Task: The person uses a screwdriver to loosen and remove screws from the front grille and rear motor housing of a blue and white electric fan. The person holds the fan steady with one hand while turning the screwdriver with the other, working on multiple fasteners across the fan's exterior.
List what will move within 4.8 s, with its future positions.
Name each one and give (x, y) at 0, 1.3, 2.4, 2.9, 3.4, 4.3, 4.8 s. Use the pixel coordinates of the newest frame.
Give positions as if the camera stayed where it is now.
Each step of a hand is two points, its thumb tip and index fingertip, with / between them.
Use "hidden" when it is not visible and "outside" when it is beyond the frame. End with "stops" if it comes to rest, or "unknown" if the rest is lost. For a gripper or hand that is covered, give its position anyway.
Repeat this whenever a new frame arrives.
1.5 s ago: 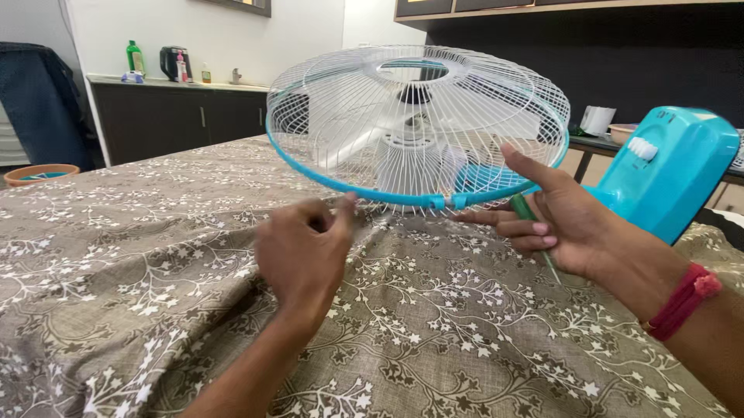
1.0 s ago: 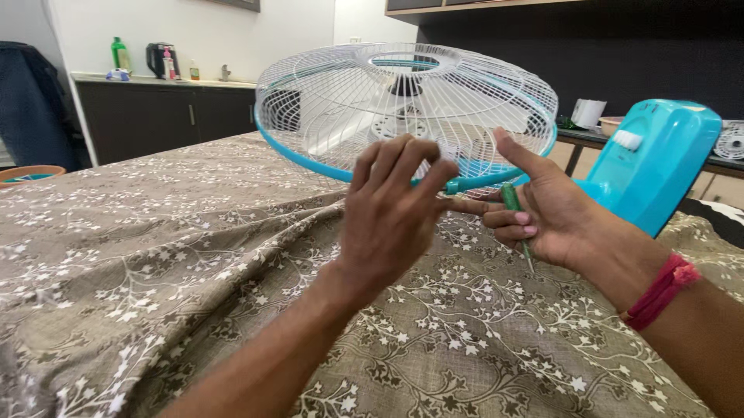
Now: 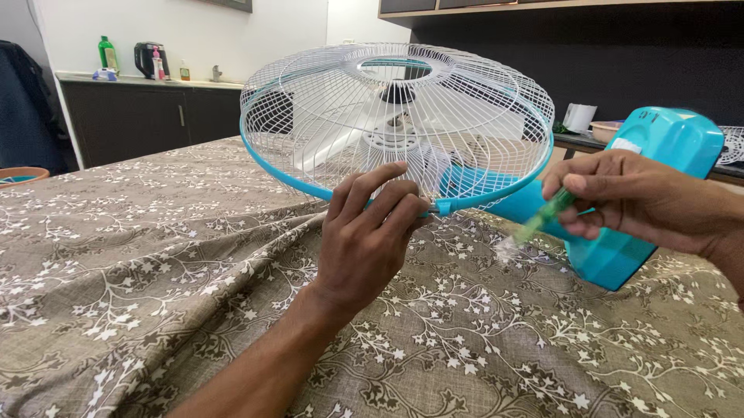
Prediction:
green-handled screwdriver: (544, 216) (515, 200) (510, 202) (510, 208) (511, 207) (507, 211) (513, 215)
right hand: (566, 177)/(551, 202) (539, 207)/(524, 190) (536, 198)/(522, 200) (519, 196)/(525, 224) (518, 195)/(522, 229) (510, 200)/(523, 236) (515, 196)/(538, 222)

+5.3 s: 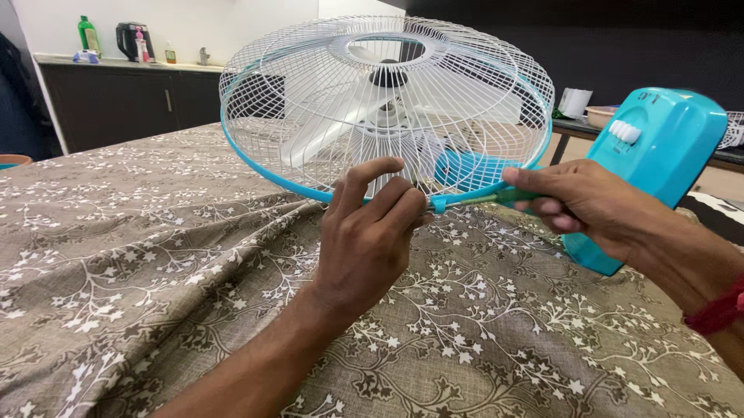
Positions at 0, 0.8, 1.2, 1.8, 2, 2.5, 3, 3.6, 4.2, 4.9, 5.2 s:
right hand: (509, 176)/(524, 211) (511, 187)/(519, 211) (509, 183)/(529, 214) (510, 178)/(523, 210) (511, 168)/(536, 212) (516, 183)/(531, 208) (518, 173)/(526, 216) (507, 178)/(524, 212) (527, 180)/(527, 202) (519, 182)/(534, 202) (517, 191)/(517, 210)

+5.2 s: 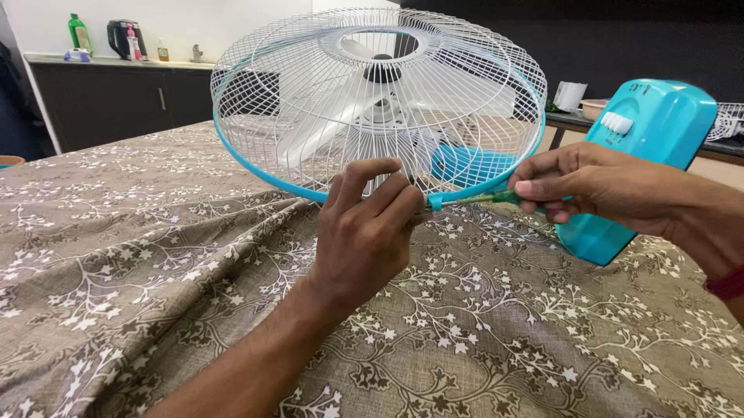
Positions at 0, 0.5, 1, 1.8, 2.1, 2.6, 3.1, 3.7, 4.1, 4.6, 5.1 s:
right hand: (512, 184)/(513, 202) (510, 172)/(519, 215) (511, 176)/(524, 209) (520, 176)/(521, 192) (510, 183)/(516, 206) (506, 162)/(532, 206) (512, 188)/(509, 203) (511, 178)/(523, 207) (515, 181)/(519, 204) (531, 186)/(519, 184) (525, 183)/(529, 189)

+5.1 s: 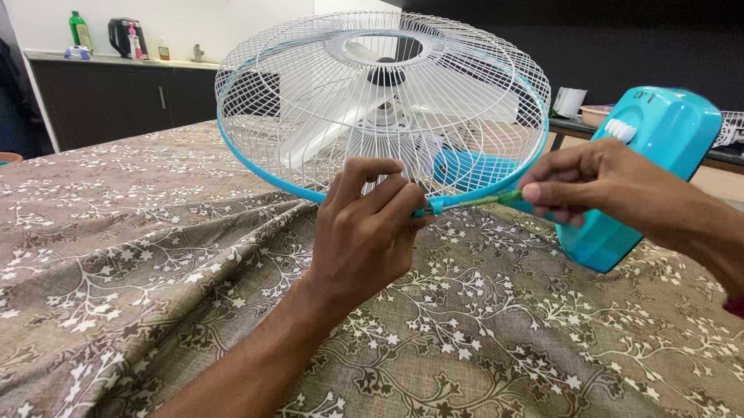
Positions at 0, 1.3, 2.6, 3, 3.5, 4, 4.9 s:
blue and white electric table fan: (406, 128) (407, 138) (407, 139) (407, 128) (408, 118) (404, 123) (383, 151)
green-handled screwdriver: (507, 199) (517, 239) (533, 227) outside (730, 148) (694, 155) (664, 151)
left hand: (424, 209)/(413, 211) (447, 239)/(433, 239) (454, 237)/(440, 232) (432, 205)/(420, 197) (382, 151)/(370, 146) (271, 147)/(282, 122) (637, 131)/(605, 83)
right hand: (526, 189)/(530, 196) (521, 219)/(531, 266) (511, 245)/(550, 266) (718, 124)/(699, 143) (653, 148)/(695, 129) (586, 181)/(683, 72) (606, 207)/(681, 137)

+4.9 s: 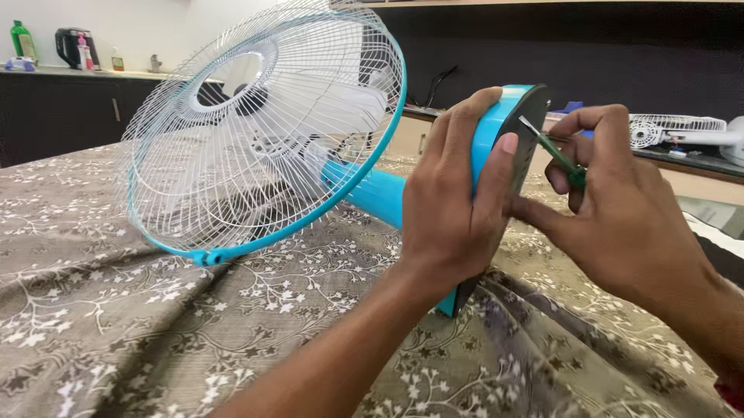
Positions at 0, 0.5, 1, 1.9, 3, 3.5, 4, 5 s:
blue and white electric table fan: (314, 160) (307, 168) (304, 169) (326, 172) (320, 168) (321, 169) (331, 168) (325, 180)
green-handled screwdriver: (558, 156) (514, 288) (629, 285) (555, 207) (558, 192) (562, 192) (560, 195) (538, 190)
left hand: (510, 139)/(491, 99) (503, 127)/(487, 89) (488, 124)/(477, 85) (464, 182)/(461, 121) (478, 215)/(449, 140) (486, 223)/(441, 174) (479, 172)/(442, 166) (467, 174)/(441, 154)
right hand: (517, 206)/(571, 143) (520, 292)/(513, 284) (623, 299)/(614, 282) (559, 228)/(549, 214) (550, 204)/(541, 180) (551, 209)/(543, 173) (566, 217)/(567, 193) (545, 176)/(552, 217)

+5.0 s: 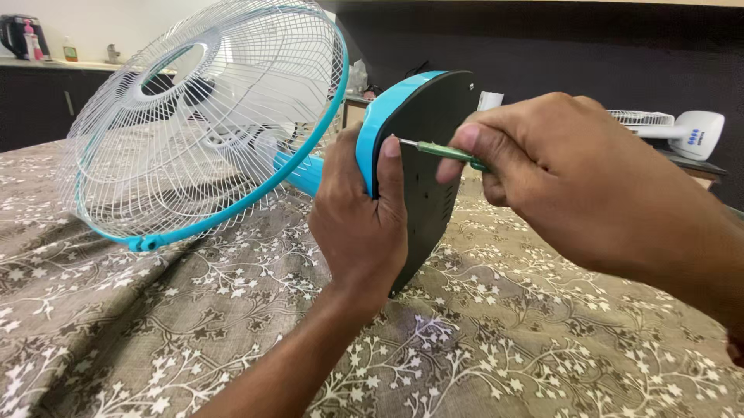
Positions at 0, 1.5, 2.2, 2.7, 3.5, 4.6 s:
blue and white electric table fan: (262, 149) (215, 146) (248, 150) (292, 166) (268, 182) (267, 173)
green-handled screwdriver: (456, 154) (476, 154) (445, 168) (438, 180) (426, 172) (422, 177)
left hand: (390, 140)/(374, 126) (384, 149)/(362, 135) (397, 151)/(380, 135) (395, 165)/(383, 156) (393, 166)/(369, 147) (401, 174)/(366, 150)
right hand: (458, 141)/(470, 180) (471, 176)/(464, 150) (453, 186)/(460, 169) (446, 187)/(454, 194) (437, 182)/(467, 201) (440, 171)/(449, 199)

